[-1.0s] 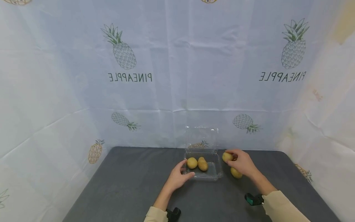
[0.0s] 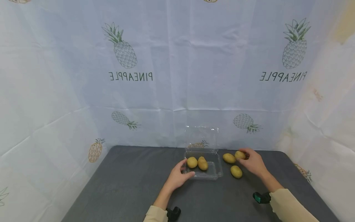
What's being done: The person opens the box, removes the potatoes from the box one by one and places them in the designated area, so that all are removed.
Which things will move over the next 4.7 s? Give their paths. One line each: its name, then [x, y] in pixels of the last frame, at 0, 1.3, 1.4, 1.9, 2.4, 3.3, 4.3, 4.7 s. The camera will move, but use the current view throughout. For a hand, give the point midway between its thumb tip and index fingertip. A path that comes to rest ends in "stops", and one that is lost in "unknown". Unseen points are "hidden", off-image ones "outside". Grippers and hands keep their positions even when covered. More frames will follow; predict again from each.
right hand: [240, 157] [246, 162] [246, 161] [244, 158] [235, 156] [217, 157] [203, 161] [201, 162]

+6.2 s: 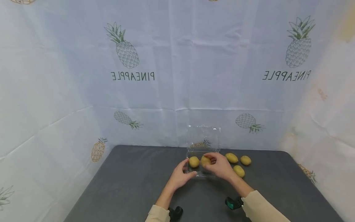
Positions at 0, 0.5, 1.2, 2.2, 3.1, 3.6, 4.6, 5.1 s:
long brownish potato: [206, 162] [214, 164] [231, 165] [251, 169] stops
right hand: [204, 162] [212, 166] [230, 165] [251, 169] [252, 171] [245, 166] [215, 161] [205, 161]

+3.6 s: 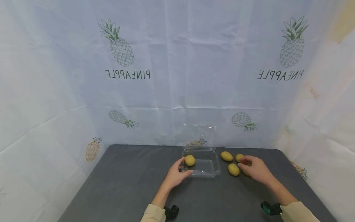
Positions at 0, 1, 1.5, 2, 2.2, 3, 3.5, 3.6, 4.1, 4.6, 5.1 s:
round yellow potato: [190, 160] [190, 160] [190, 160] [190, 160] [190, 160] [190, 161] [190, 161] [191, 161] [196, 162] [202, 163] [212, 167]
right hand: [240, 165] [210, 160] [200, 160] [194, 159] [193, 159] [189, 161] [189, 162] [189, 162] [194, 163] [201, 164] [211, 169]

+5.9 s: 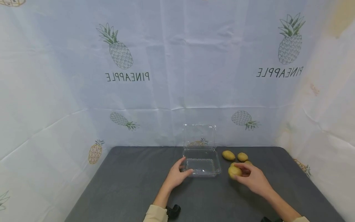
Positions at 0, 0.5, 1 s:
round yellow potato: [235, 173] [246, 177] [251, 178]
right hand: [235, 172] [246, 176] [252, 178]

